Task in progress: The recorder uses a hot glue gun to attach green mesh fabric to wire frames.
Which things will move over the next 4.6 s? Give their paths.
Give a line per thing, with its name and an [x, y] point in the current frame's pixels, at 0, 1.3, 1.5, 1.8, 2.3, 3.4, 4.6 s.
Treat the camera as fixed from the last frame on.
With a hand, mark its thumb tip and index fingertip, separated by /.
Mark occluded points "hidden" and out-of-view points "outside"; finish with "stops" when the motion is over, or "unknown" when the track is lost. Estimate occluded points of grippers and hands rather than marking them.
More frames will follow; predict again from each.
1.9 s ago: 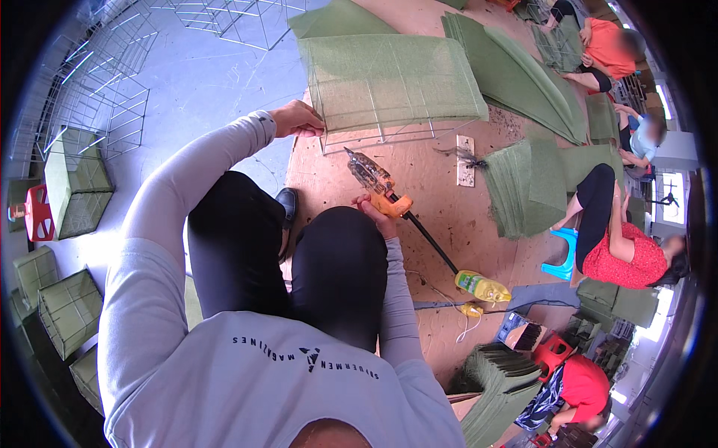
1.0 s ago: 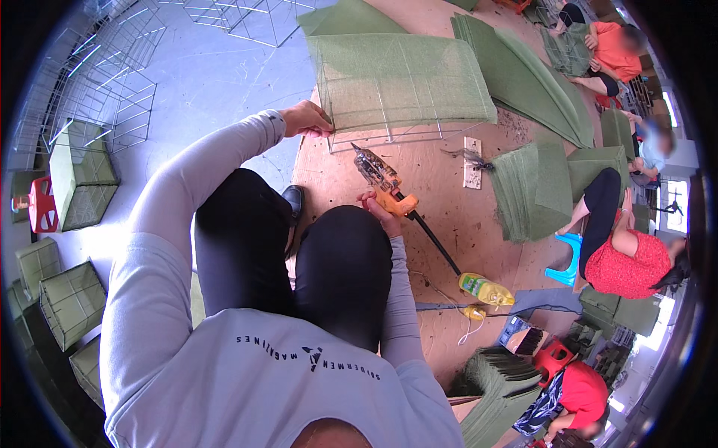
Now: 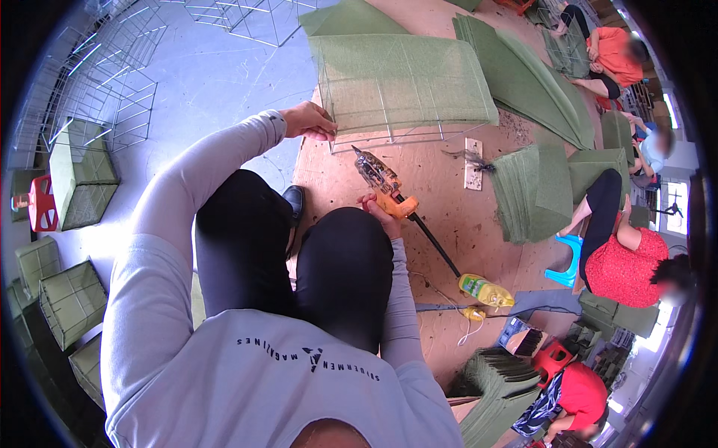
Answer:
orange hot glue gun: [388, 190] [381, 176] [381, 176] [380, 176] [382, 176] [390, 176] [407, 178]
left hand: [335, 126]/[333, 128] [337, 100]/[338, 104] stops
right hand: [370, 202]/[371, 201] [361, 187]/[362, 183] [362, 187]/[363, 183] [362, 187]/[362, 185] [362, 186]/[363, 186] [372, 184]/[373, 184] [385, 182]/[387, 179]

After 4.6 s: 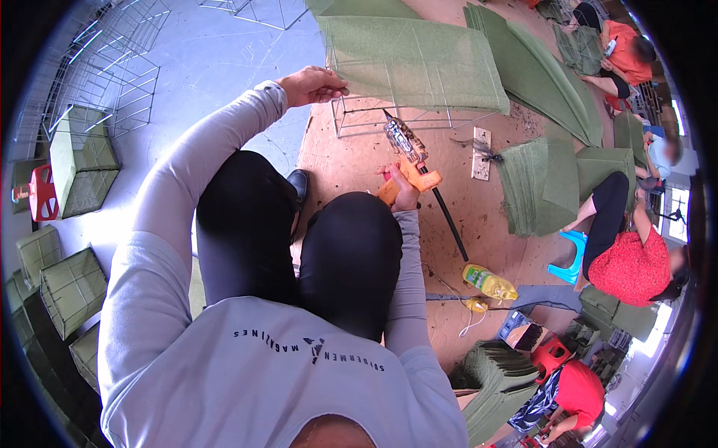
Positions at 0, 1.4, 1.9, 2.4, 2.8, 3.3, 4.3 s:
orange hot glue gun: [414, 164] [425, 162] [430, 162] [436, 162] [443, 163] [451, 162] [445, 160]
left hand: [343, 81]/[344, 86] [343, 79]/[344, 84] [344, 75]/[344, 80] [347, 70]/[349, 76] [350, 65]/[354, 70] [361, 58]/[365, 63] [365, 56]/[371, 61]
right hand: [392, 167]/[394, 163] [405, 163]/[407, 160] [411, 162]/[413, 160] [417, 160]/[419, 158] [424, 159]/[426, 158] stops

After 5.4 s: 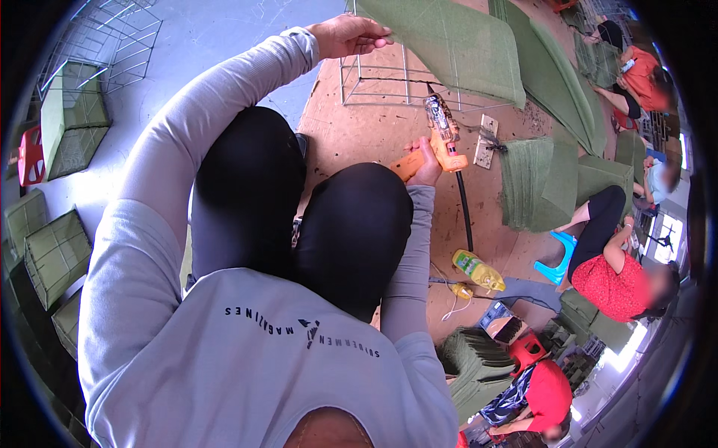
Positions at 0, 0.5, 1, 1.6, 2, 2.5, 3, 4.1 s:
orange hot glue gun: [444, 142] [436, 142] [430, 139] [423, 140] [411, 138] [405, 138] stops
left hand: [386, 30]/[390, 34] [385, 29]/[389, 36] [384, 31]/[388, 36] [370, 39]/[372, 45] [369, 45]/[370, 50] [362, 60]/[359, 64] stops
right hand: [425, 138]/[426, 139] [418, 140]/[417, 138] [412, 139]/[411, 139] [401, 142]/[401, 141] [393, 140]/[386, 142] [383, 145]/[381, 145] [375, 143]/[377, 141] [378, 142]/[377, 142]

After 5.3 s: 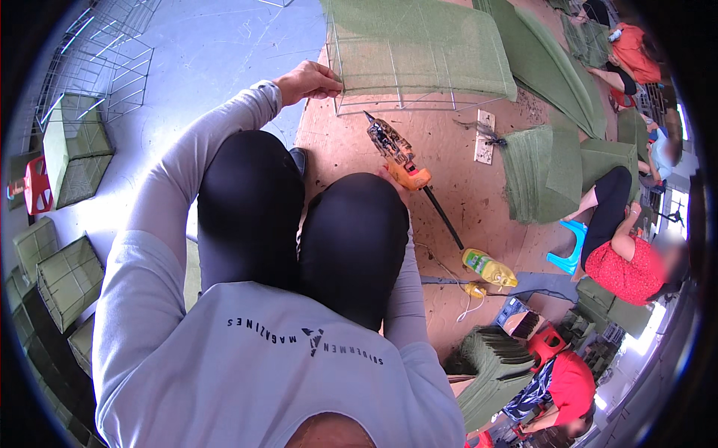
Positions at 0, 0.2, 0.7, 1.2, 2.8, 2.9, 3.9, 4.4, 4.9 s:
orange hot glue gun: [402, 162] [401, 162] [401, 163] [400, 162] [387, 134] [388, 134] [434, 119] [396, 129] [430, 121]
left hand: [341, 85]/[339, 87] [341, 84]/[339, 87] [340, 86]/[339, 88] [336, 87]/[336, 89] [335, 90]/[336, 91] [336, 91]/[336, 91] [359, 89]/[357, 92] stops
right hand: [382, 170]/[381, 169] [382, 169]/[382, 169] [383, 169]/[381, 169] [383, 169]/[381, 170] [385, 140]/[372, 140] [384, 140]/[373, 140] [436, 124]/[420, 126] [396, 135]/[384, 140] [427, 125]/[412, 128]

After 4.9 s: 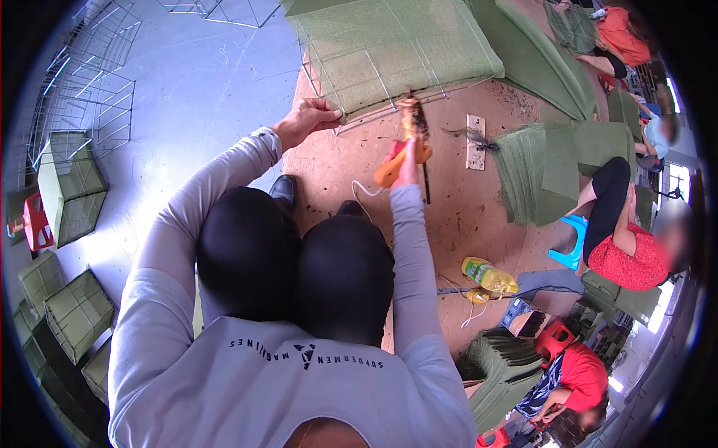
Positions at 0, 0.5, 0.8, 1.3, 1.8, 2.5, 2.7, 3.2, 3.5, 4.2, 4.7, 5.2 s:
orange hot glue gun: [415, 134] [385, 144] [371, 151] [376, 148] [389, 145] [416, 135] [388, 145] [452, 121] [407, 135] [407, 135] [386, 147] [391, 150]
right hand: [412, 139]/[398, 142] [383, 152]/[371, 157] [372, 158]/[361, 162] [380, 154]/[368, 159] [389, 152]/[376, 157] [414, 141]/[397, 145] [386, 151]/[373, 156] [450, 125]/[430, 126] [404, 141]/[392, 145] [404, 139]/[392, 144] [381, 151]/[371, 157] [388, 155]/[377, 159]

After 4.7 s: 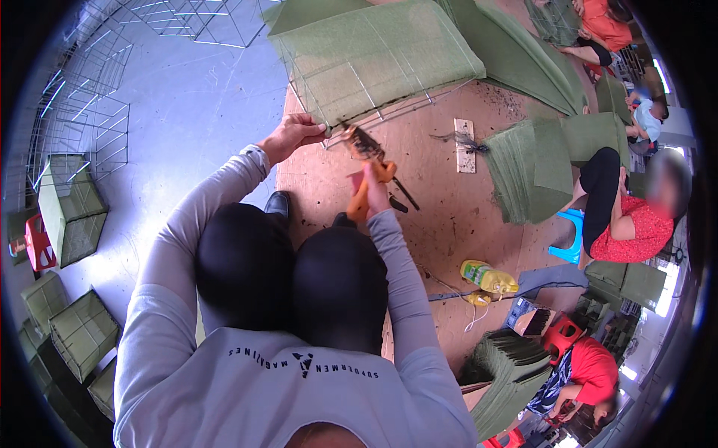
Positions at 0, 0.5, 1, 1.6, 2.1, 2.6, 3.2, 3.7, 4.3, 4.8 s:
orange hot glue gun: [372, 159] [380, 161] [420, 199] [411, 194] [400, 178] [427, 143] [448, 211] [412, 210] [444, 222] [444, 222]
green mesh sheet: [378, 60] [378, 61] [378, 60] [376, 60] [378, 62] [383, 61] [387, 67] [352, 60] [387, 63] [396, 69]
left hand: [323, 125]/[325, 128] [320, 125]/[324, 126] [335, 136]/[330, 142] [328, 135]/[323, 135] [326, 135]/[322, 135] [324, 136]/[320, 137] [320, 137]/[316, 138] [291, 138]/[288, 139] [305, 102]/[311, 110] [350, 141]/[355, 146]
right hand: [371, 164]/[363, 170] [379, 167]/[369, 171] [422, 202]/[406, 204] [413, 198]/[400, 201] [397, 184]/[387, 187] [426, 145]/[412, 149] [447, 208]/[438, 208] [406, 211]/[414, 218] [319, 157]/[329, 136] [346, 163]/[351, 155]

